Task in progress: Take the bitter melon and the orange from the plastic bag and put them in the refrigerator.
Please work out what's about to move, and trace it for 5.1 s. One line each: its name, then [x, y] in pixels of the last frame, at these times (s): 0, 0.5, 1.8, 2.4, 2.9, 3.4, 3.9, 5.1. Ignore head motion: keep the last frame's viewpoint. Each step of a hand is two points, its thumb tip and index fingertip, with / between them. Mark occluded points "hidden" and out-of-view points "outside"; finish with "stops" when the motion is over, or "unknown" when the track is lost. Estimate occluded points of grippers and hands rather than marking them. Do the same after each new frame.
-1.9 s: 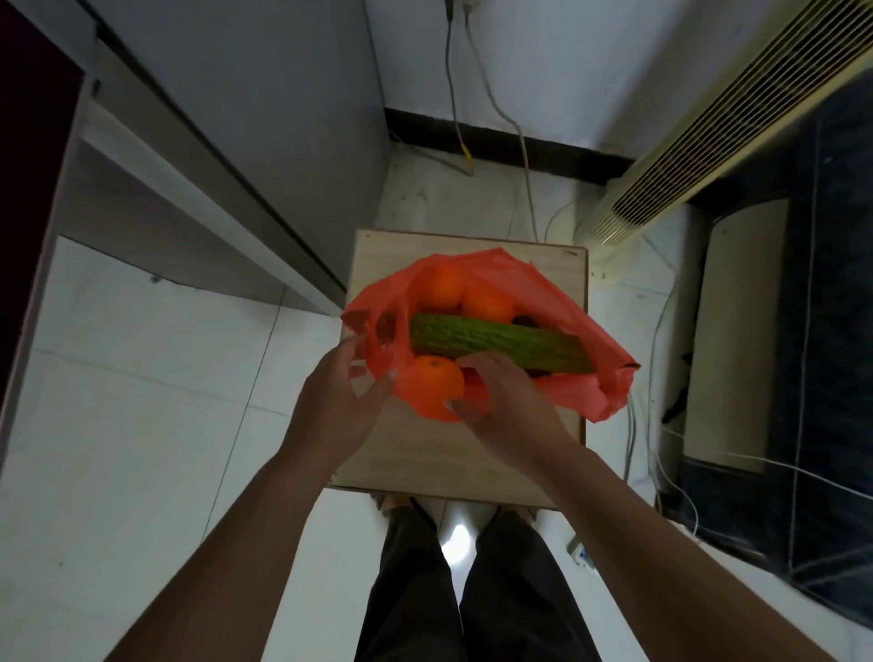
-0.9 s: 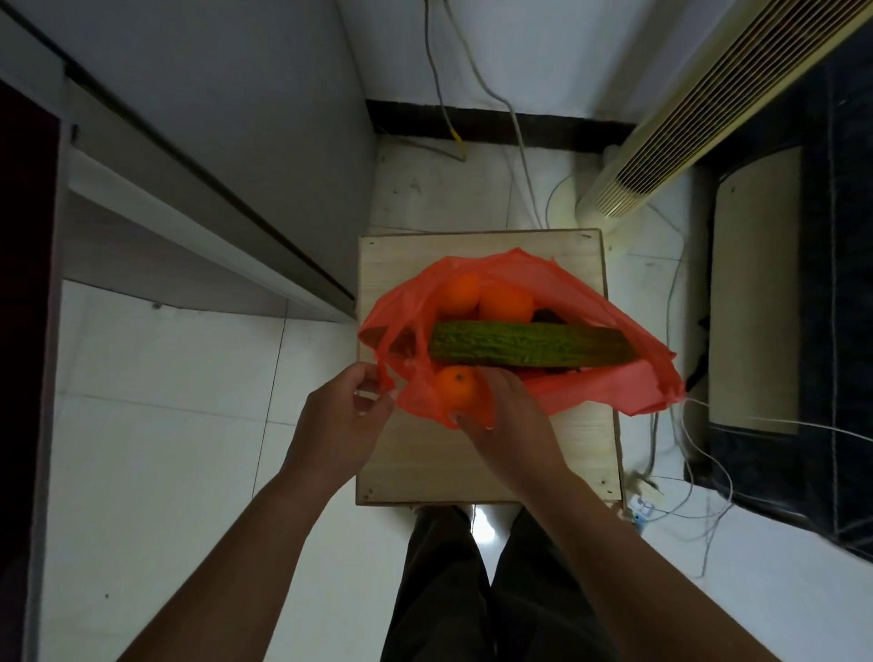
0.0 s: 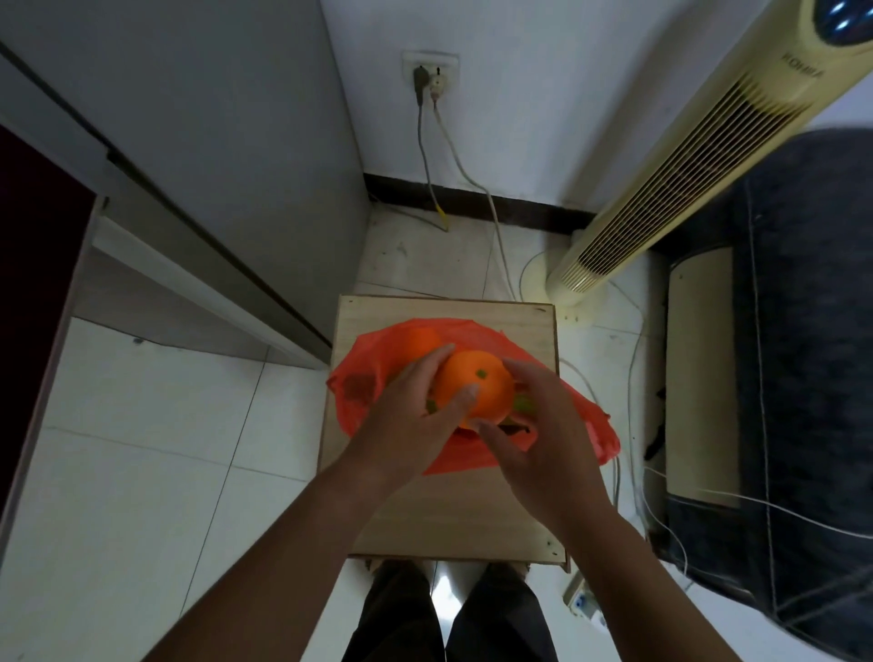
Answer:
green bitter melon: [518, 405] [518, 405] [518, 405] [498, 389] [481, 390] [488, 374] [499, 339] outside
orange: [473, 386] [397, 337] [466, 367] [591, 400] [600, 401] [616, 411] [610, 416] outside
left hand: [478, 388]/[455, 338] [421, 364]/[383, 296] [476, 392]/[456, 329] [522, 397]/[523, 365] [521, 417]/[530, 365] [486, 399]/[499, 348] [499, 378]/[498, 313] outside
right hand: [468, 422]/[499, 359] [476, 374]/[485, 317] [502, 404]/[502, 336] [580, 440]/[603, 369] [587, 437]/[618, 378] [601, 455]/[640, 385] [590, 461]/[628, 385] outside/[733, 599]

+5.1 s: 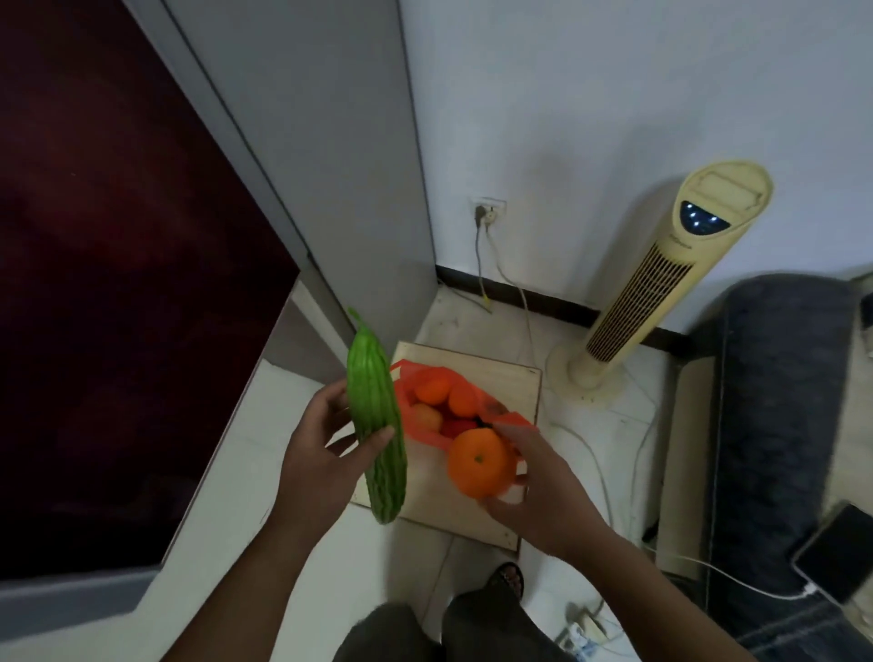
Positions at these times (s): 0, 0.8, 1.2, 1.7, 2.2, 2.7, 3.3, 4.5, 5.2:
green bitter melon: [377, 420] outside outside outside outside outside outside outside [9, 42]
orange: [482, 463] outside outside outside outside outside outside [147, 115] [210, 139]
left hand: [387, 438]/[369, 388] outside outside outside outside outside outside [9, 27]/[38, 17] [9, 22]/[50, 13]
right hand: [470, 497]/[486, 423] outside outside outside outside outside outside [130, 124]/[165, 101] [194, 131]/[222, 140]

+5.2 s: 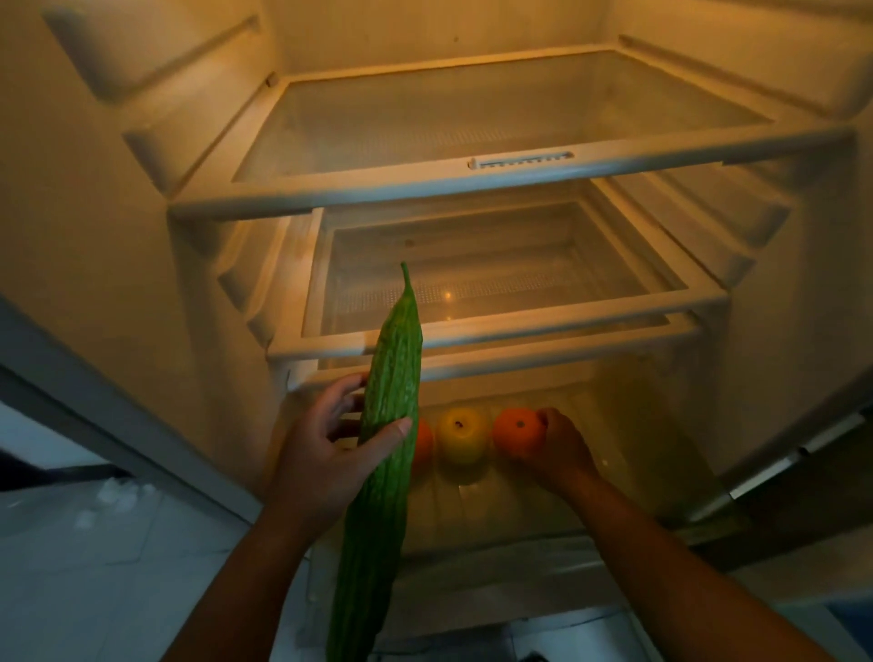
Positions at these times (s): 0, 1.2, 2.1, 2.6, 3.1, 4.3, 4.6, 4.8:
green bitter melon: [383, 461] [507, 395] outside [563, 84] [586, 97] [697, 39] [681, 33] [671, 26]
left hand: [402, 430]/[384, 373] [561, 367]/[526, 272] [480, 48]/outside [528, 109]/outside [506, 122]/[520, 42] [531, 113]/[527, 120] [534, 114]/[532, 119] [538, 113]/[533, 125]
right hand: [503, 432]/[525, 426] [528, 437]/[526, 379] [681, 132]/outside [612, 104]/[611, 24] [685, 165]/[711, 37] [713, 143]/[773, 39] [730, 106]/[763, 30] [718, 91]/[747, 30]

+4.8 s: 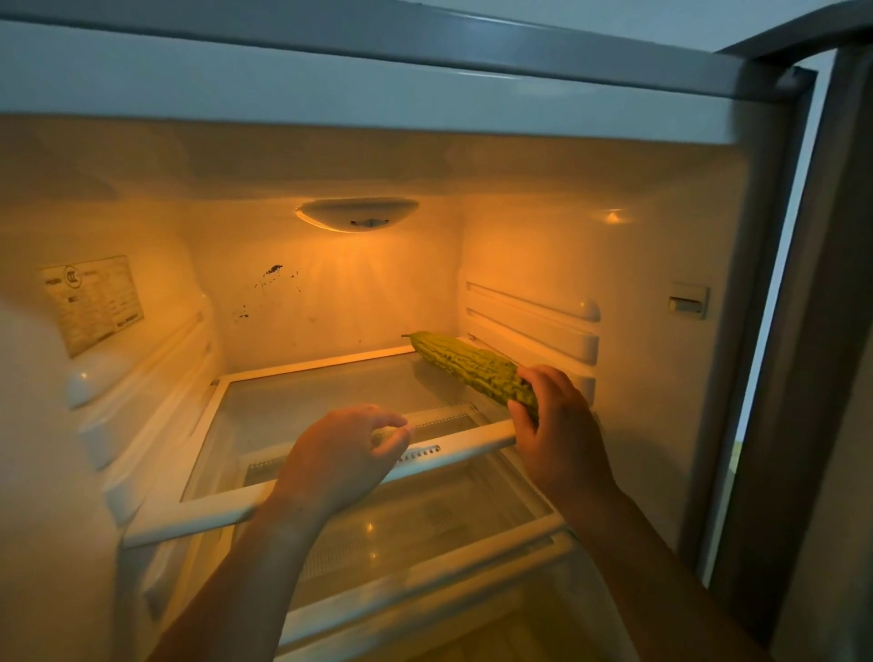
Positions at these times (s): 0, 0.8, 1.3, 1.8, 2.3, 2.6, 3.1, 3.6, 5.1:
green bitter melon: [477, 370] [513, 370] [516, 389] [496, 381] [491, 358] [495, 359] [506, 371] [506, 371] hidden
left hand: [412, 420]/[412, 420] [408, 418]/[408, 422] [424, 514]/[416, 460] [415, 475]/[406, 431] [397, 446]/[395, 434] [397, 447]/[394, 429] [407, 568]/[402, 512] outside unknown
right hand: [513, 399]/[518, 366] [527, 415]/[542, 376] [543, 526]/[557, 456] [491, 407]/[496, 367] [491, 387]/[497, 363] [502, 388]/[509, 366] [508, 542]/[496, 501] outside unknown

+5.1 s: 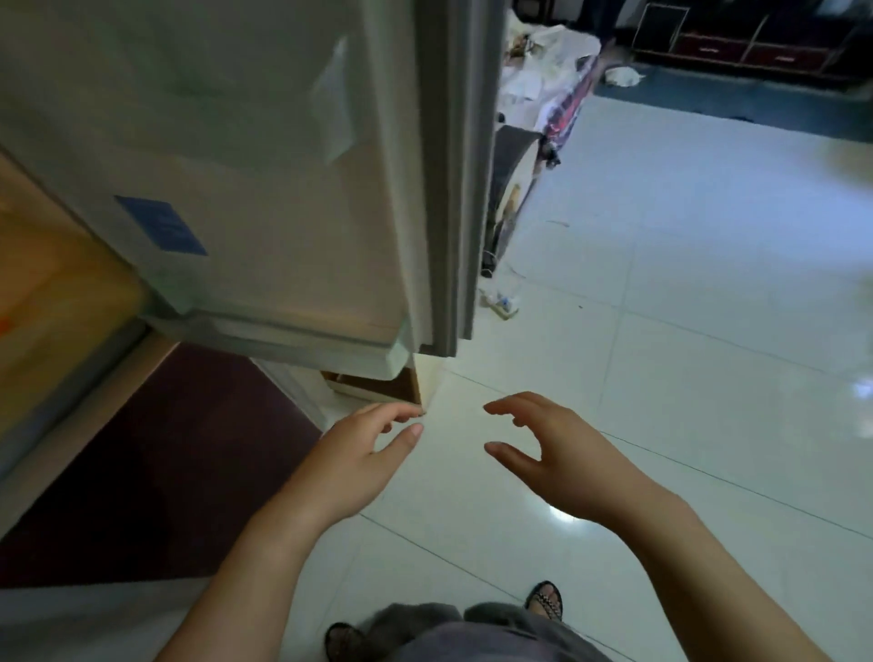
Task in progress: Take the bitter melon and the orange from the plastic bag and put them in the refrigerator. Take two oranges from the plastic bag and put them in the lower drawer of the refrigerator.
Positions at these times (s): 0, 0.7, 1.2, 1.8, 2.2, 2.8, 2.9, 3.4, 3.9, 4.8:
red plastic bag: hidden [362, 264] [362, 264] [362, 264] [362, 264] [362, 264] [361, 262] [376, 272] [385, 285] [377, 291]
left hand: [419, 422]/[427, 403] [616, 307]/[610, 304] [591, 193]/[585, 199] [469, 172]/[459, 185] [439, 179]/[428, 189] [380, 195]/[381, 204] [369, 201]/[371, 212] [344, 219]/[332, 237] [343, 252]/[319, 272] [348, 270]/[322, 279]
right hand: [480, 441]/[475, 400] [666, 314]/[651, 296] [635, 183]/[625, 177] [512, 140]/[497, 141] [459, 154]/[441, 158] [407, 170]/[387, 172] [395, 175]/[374, 177] [356, 217]/[333, 224] [341, 244]/[327, 262] [348, 250]/[329, 263]

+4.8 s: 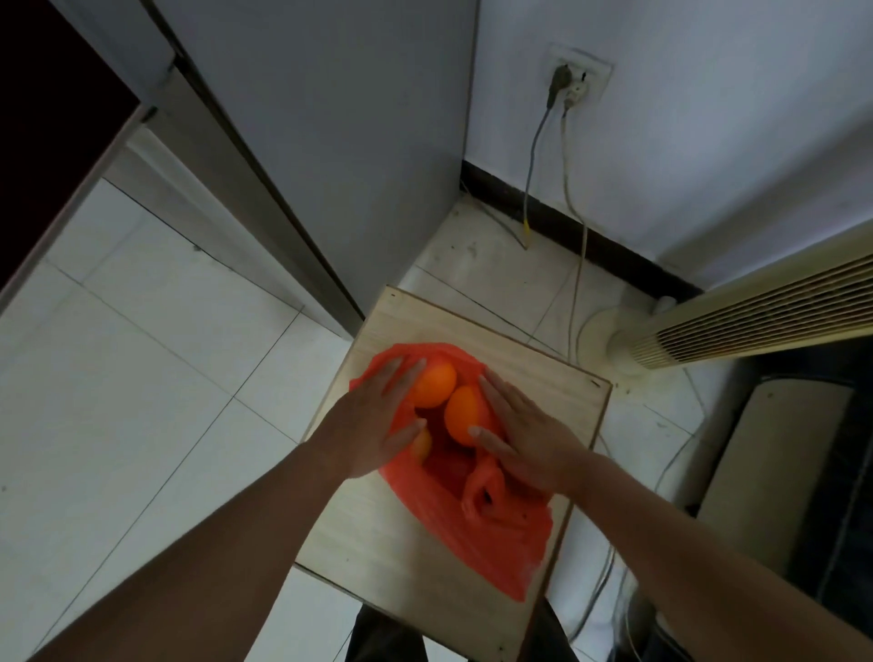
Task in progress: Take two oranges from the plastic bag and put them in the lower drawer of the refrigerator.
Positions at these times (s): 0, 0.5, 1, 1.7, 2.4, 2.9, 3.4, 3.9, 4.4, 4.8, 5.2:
orange: [432, 382] [432, 382] [432, 382] [432, 382] [421, 416] [391, 450] [401, 424] [410, 412] [382, 443] [380, 430] [351, 514]
orange: [468, 414] [468, 414] [468, 414] [468, 414] [468, 414] [468, 414] [468, 414] [461, 447] [453, 445] [475, 442] [531, 594]
red plastic bag: [457, 461] [446, 483] [453, 476] [449, 481] [446, 476] [459, 476] [463, 481] [454, 483] stops
left hand: [428, 422]/[420, 357] [400, 474]/[383, 400] [403, 454]/[399, 387] [381, 445]/[390, 392] [421, 455]/[438, 409] [413, 489]/[388, 408] [423, 456]/[387, 380] [437, 448]/[398, 366] [405, 478]/[367, 401] [399, 482]/[356, 382] outside/[278, 500]
right hand: [469, 430]/[479, 371] [418, 452]/[419, 402] [469, 445]/[471, 392] [467, 454]/[467, 387] [455, 433]/[483, 394] [454, 457]/[463, 387] [565, 461]/[546, 435] [487, 445]/[479, 411] [451, 477]/[456, 400] [454, 497]/[497, 404] outside/[647, 627]

